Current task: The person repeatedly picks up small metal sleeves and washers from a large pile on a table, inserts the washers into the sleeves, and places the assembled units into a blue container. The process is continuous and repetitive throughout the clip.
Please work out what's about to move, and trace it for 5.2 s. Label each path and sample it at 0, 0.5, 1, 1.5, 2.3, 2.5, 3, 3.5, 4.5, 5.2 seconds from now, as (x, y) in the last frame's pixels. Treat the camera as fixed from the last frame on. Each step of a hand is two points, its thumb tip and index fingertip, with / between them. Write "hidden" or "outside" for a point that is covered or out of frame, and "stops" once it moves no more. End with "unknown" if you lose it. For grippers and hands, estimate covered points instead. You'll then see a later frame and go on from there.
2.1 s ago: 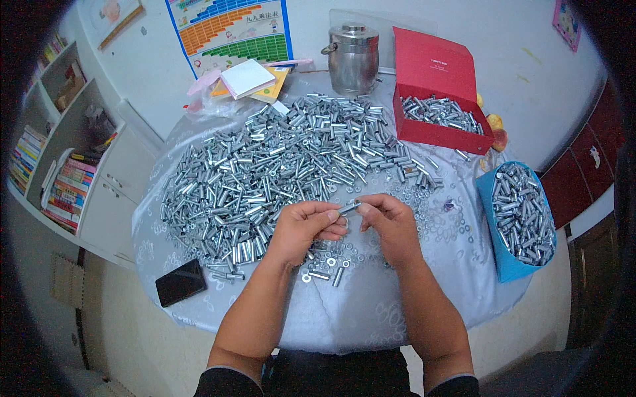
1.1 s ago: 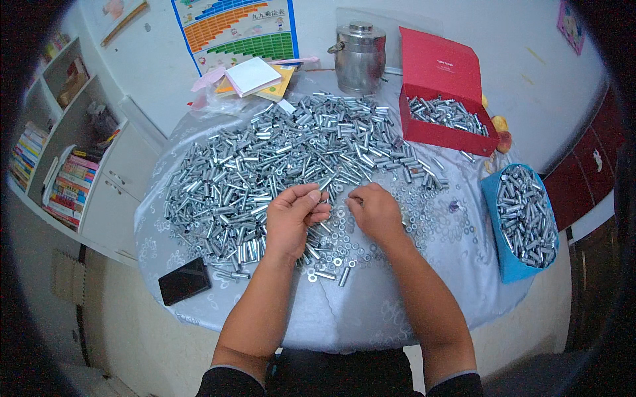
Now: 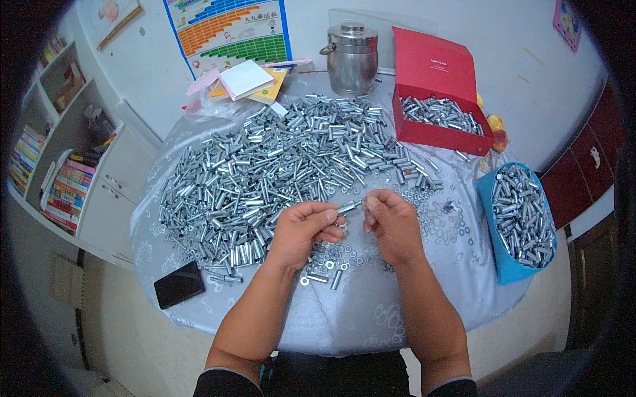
silver expansion bolt with sleeve: (347, 207) (345, 207) (329, 194) (342, 201) (353, 216) stops
small hex nut: hidden hidden hidden (363, 197) (366, 213) (364, 212) (365, 212) (364, 212) (363, 210) (367, 214)
left hand: (331, 212)/(337, 208) (329, 210)/(335, 207) (316, 200)/(321, 196) (326, 206)/(330, 202) (337, 218)/(341, 214) (337, 218)/(342, 213) (334, 215)/(338, 210) (337, 217)/(338, 209) stops
right hand: (371, 198)/(364, 199) (359, 205)/(356, 203) (352, 211)/(347, 204) (364, 205)/(365, 198) (369, 213)/(369, 215) (369, 210)/(368, 212) (367, 219)/(365, 209) (367, 208)/(366, 226) (368, 207)/(367, 217) (366, 209)/(366, 223)

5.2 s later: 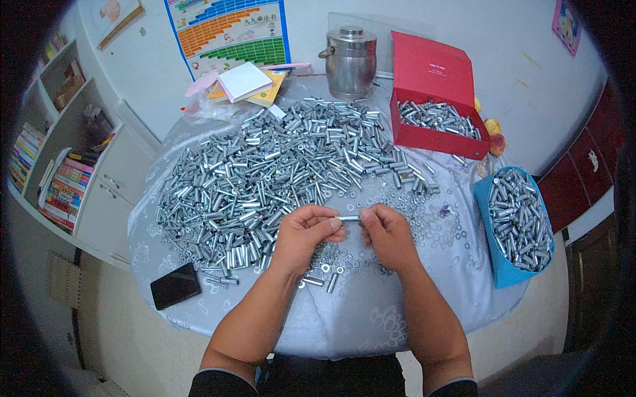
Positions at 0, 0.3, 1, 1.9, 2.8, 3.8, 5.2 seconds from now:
silver expansion bolt with sleeve: (349, 218) (352, 220) (345, 217) (347, 217) (354, 220) (532, 232) hidden
left hand: (335, 221)/(336, 214) (337, 223)/(338, 216) (333, 220)/(334, 213) (334, 219)/(335, 214) (340, 225)/(343, 215) (512, 224)/(513, 219) (280, 197)/(287, 193)
right hand: (363, 213)/(363, 226) (368, 210)/(368, 227) (361, 215)/(359, 223) (362, 214)/(361, 221) (363, 225)/(363, 213) (526, 248)/(534, 244) (371, 219)/(377, 208)

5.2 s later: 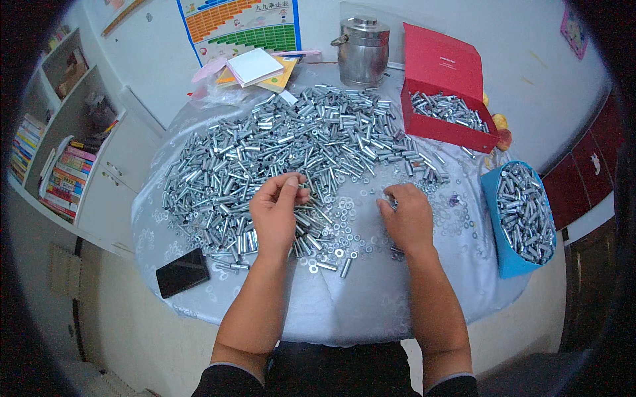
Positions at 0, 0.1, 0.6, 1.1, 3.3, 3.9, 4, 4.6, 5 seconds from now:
silver threaded bolt: hidden hidden hidden (381, 241) (343, 199) (354, 201) (353, 198) (363, 201) (341, 185)
silver metal sleeve: hidden hidden hidden (416, 213) (370, 205) (367, 206) (368, 204) (364, 201) (342, 184)
left hand: (294, 180)/(300, 177) (289, 180)/(295, 177) (317, 195)/(319, 190) (382, 245)/(387, 236) (340, 196)/(338, 184) (345, 198)/(346, 188) (342, 196)/(344, 186) (355, 205)/(358, 194) (326, 186)/(331, 183)
right hand: (383, 205)/(389, 194) (378, 204)/(384, 193) (401, 216)/(400, 209) (410, 216)/(412, 209) (373, 217)/(374, 202) (374, 217)/(374, 204) (376, 214)/(376, 202) (377, 204)/(375, 200) (361, 212)/(363, 202)

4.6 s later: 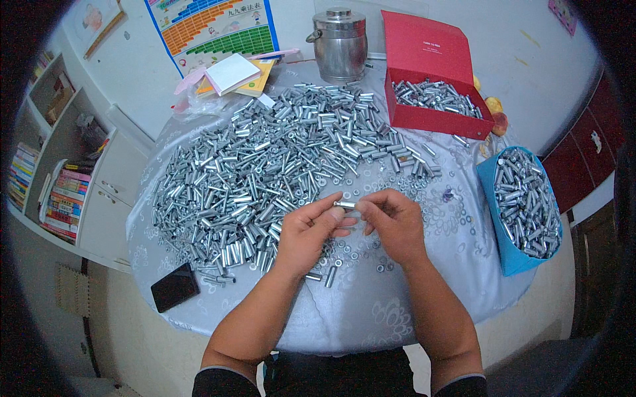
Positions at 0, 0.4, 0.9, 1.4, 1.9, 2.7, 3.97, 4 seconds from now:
silver threaded bolt: (345, 204) (321, 190) (325, 190) (336, 198) (335, 198) (326, 188) (305, 184) (305, 184)
silver metal sleeve: (347, 204) (322, 189) (326, 190) (336, 198) (335, 198) (326, 188) (305, 184) (305, 184)
small metal washer: hidden hidden (340, 215) (349, 196) (346, 195) hidden hidden hidden
left hand: (337, 210)/(340, 198) (304, 192)/(310, 189) (313, 195)/(316, 190) (318, 200)/(325, 196) (318, 201)/(326, 198) (309, 197)/(318, 187) (293, 191)/(299, 183) (293, 191)/(299, 183)
right hand: (361, 208)/(359, 202) (346, 215)/(349, 204) (340, 221)/(345, 211) (357, 192)/(354, 192) (356, 199)/(352, 194) (374, 188)/(374, 181) (330, 208)/(331, 200) (329, 208)/(331, 201)

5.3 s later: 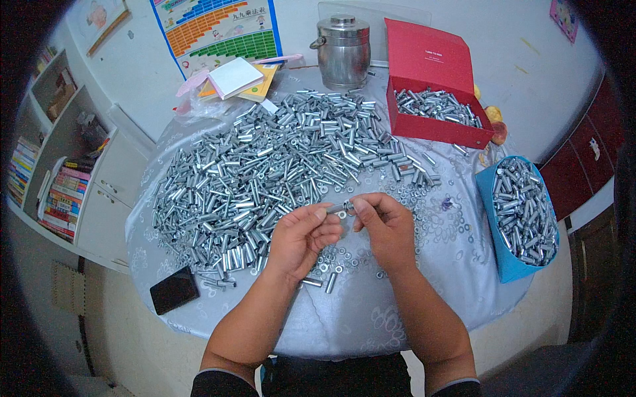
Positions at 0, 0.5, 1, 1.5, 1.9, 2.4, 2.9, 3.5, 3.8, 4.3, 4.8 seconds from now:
small hex nut: hidden hidden hidden (349, 217) (358, 197) (353, 204) (355, 204) (354, 209) stops
right hand: (359, 204)/(353, 202) (355, 208)/(355, 200) (353, 215)/(354, 208) (352, 221)/(352, 210) (363, 202)/(363, 193) (356, 211)/(357, 199) (356, 211)/(357, 199) (359, 206)/(358, 211) (357, 210)/(358, 209) (357, 213)/(357, 215) (355, 214)/(356, 209)

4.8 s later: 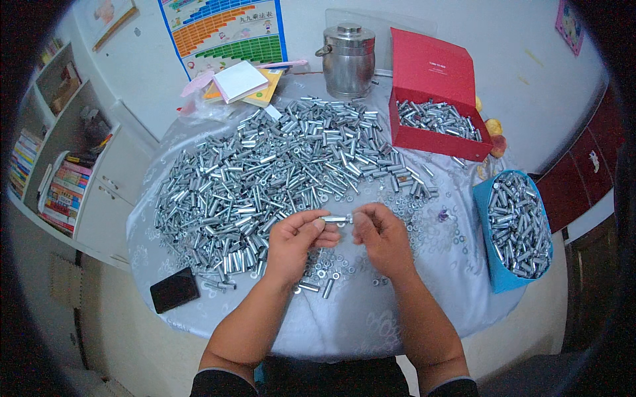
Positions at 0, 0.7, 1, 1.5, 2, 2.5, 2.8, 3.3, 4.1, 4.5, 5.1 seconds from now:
silver threaded bolt: (336, 218) (342, 223) (345, 222) (356, 230) (457, 245) (500, 248) (524, 228) hidden hidden hidden hidden
silver metal sleeve: (335, 218) (342, 223) (345, 222) (356, 230) (456, 245) (500, 248) (524, 228) hidden hidden hidden hidden
small hex nut: (351, 218) (356, 223) (360, 223) (417, 238) (470, 251) hidden hidden hidden hidden hidden hidden
silver threaded bolt: hidden hidden hidden hidden hidden hidden hidden hidden (354, 193) (364, 198) (367, 197)
silver metal sleeve: hidden hidden hidden hidden hidden hidden hidden hidden hidden (339, 148) (334, 201)
left hand: (318, 221)/(326, 213) (326, 225)/(333, 217) (329, 225)/(337, 217) (344, 237)/(351, 224) (447, 239)/(451, 236) (495, 241)/(499, 235) (515, 227)/(517, 219) (461, 226)/(464, 226) (328, 202)/(333, 200) (336, 161)/(342, 157) (331, 202)/(335, 191)
right hand: (353, 223)/(355, 219) (356, 227)/(355, 218) (356, 227)/(357, 220) (371, 228)/(371, 221) (459, 256)/(465, 246) (498, 261)/(502, 255) (524, 240)/(530, 235) (518, 225)/(528, 219) (359, 198)/(367, 192) (368, 209)/(375, 208) (375, 211)/(379, 206)

